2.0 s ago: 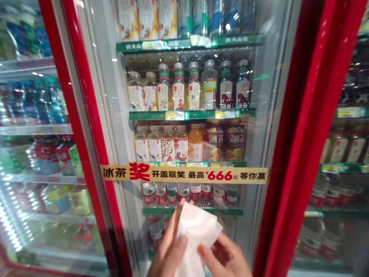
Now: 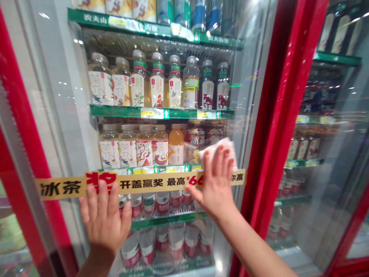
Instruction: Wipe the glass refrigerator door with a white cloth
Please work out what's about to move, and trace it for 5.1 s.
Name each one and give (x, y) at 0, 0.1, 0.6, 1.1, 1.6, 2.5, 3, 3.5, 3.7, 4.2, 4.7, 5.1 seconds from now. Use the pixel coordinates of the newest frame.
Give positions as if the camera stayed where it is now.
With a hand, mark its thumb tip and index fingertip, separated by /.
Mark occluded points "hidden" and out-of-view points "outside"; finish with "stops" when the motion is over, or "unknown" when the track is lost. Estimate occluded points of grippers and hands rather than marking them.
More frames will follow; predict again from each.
white cloth: (219, 156) (180, 193) (150, 198) (104, 153) (159, 123) (224, 235) (232, 211) (223, 190) (180, 221) (181, 211) (190, 203) (175, 208)
left hand: (129, 201)/(115, 187) (127, 202)/(112, 187) (115, 203)/(100, 188) (108, 213)/(83, 200) (108, 213)/(81, 204) (108, 214)/(103, 190) (109, 212)/(101, 190) (111, 210)/(103, 189) (112, 208)/(104, 190) (112, 209)/(104, 190) (112, 211)/(104, 191) (113, 208)/(103, 190)
right hand: (182, 191)/(206, 158) (167, 237)/(167, 189) (147, 242)/(129, 206) (102, 198)/(79, 166) (150, 162)/(148, 130) (199, 240)/(211, 224) (203, 221)/(227, 210) (190, 208)/(212, 190) (161, 244)/(166, 219) (156, 232)/(164, 207) (167, 220)/(177, 198) (154, 231)/(162, 207)

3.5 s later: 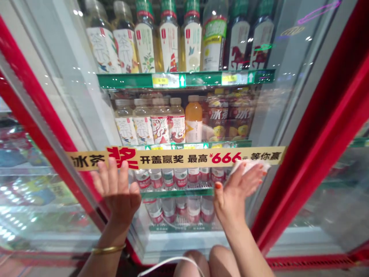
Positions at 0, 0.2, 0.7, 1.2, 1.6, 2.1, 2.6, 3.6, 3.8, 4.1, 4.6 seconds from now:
white cloth: (250, 169) (199, 196) (200, 187) (210, 181) (195, 185) (205, 193) (227, 193) (239, 170) (170, 172) (241, 158) (262, 160)
right hand: (210, 185)/(237, 169) (182, 213)/(186, 193) (177, 203)/(184, 183) (187, 194)/(197, 176) (175, 202)/(182, 183) (188, 207)/(193, 188) (204, 200)/(216, 183) (205, 185)/(219, 168) (157, 199)/(159, 173) (199, 178)/(218, 158) (218, 173)/(245, 156)

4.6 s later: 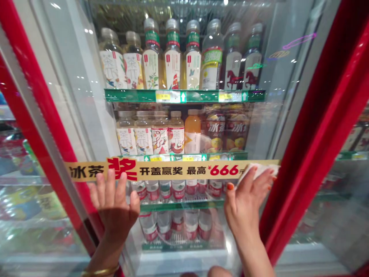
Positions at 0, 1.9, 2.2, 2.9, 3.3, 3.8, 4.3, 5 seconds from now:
white cloth: (258, 173) hidden (84, 184) (158, 233) (168, 220) (177, 224) (156, 189) (180, 131)
right hand: (216, 185)/(242, 169) (224, 197)/(236, 183) (222, 200)/(234, 184) (221, 200)/(234, 184) (222, 200)/(233, 184) (220, 198)/(232, 185) (220, 199)/(231, 185) (221, 196)/(234, 184)

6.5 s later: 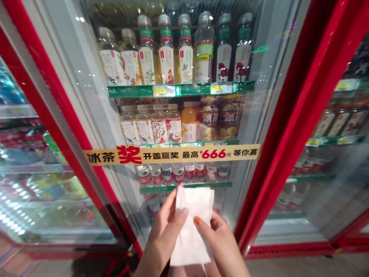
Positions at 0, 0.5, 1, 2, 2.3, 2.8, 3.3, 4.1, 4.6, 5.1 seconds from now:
white cloth: (193, 225) (201, 236) (286, 164) (204, 124) (234, 107) (128, 55) (88, 55) (230, 185) (204, 203) (239, 163)
left hand: (185, 205)/(183, 188) (192, 224)/(190, 207) (144, 188)/(135, 169) (152, 176)/(140, 163) (153, 175)/(140, 163) (140, 173)/(123, 161) (137, 176)/(113, 167) (136, 175)/(126, 162) stops
right hand: (197, 216)/(193, 207) (223, 224)/(207, 204) (256, 163)/(277, 147) (184, 158)/(205, 124) (200, 129)/(230, 92) (115, 108)/(116, 58) (73, 103)/(61, 55) (213, 192)/(227, 177) (190, 216)/(188, 198) (217, 166)/(245, 149)

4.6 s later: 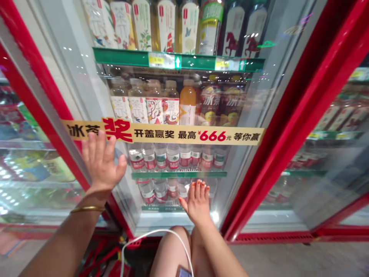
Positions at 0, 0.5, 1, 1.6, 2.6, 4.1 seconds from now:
white cloth: (196, 189) (237, 147) (188, 109) (238, 65) (253, 69) (202, 150)
right hand: (180, 201)/(179, 183) (212, 150)/(245, 133) (179, 129)/(185, 91) (195, 97)/(224, 51) (231, 81)/(259, 37) (200, 158)/(187, 139)

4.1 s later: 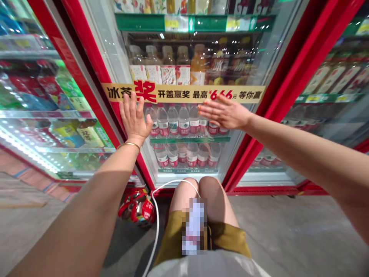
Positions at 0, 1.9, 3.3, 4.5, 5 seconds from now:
white cloth: (212, 108) (194, 99) (172, 118) (171, 92) (179, 101)
left hand: (150, 116)/(141, 99) (203, 137)/(194, 107) (186, 136)/(173, 108) (190, 119)/(175, 83) (190, 126)/(188, 92)
right hand: (210, 114)/(199, 101) (185, 120)/(193, 96) (223, 111)/(236, 92) stops

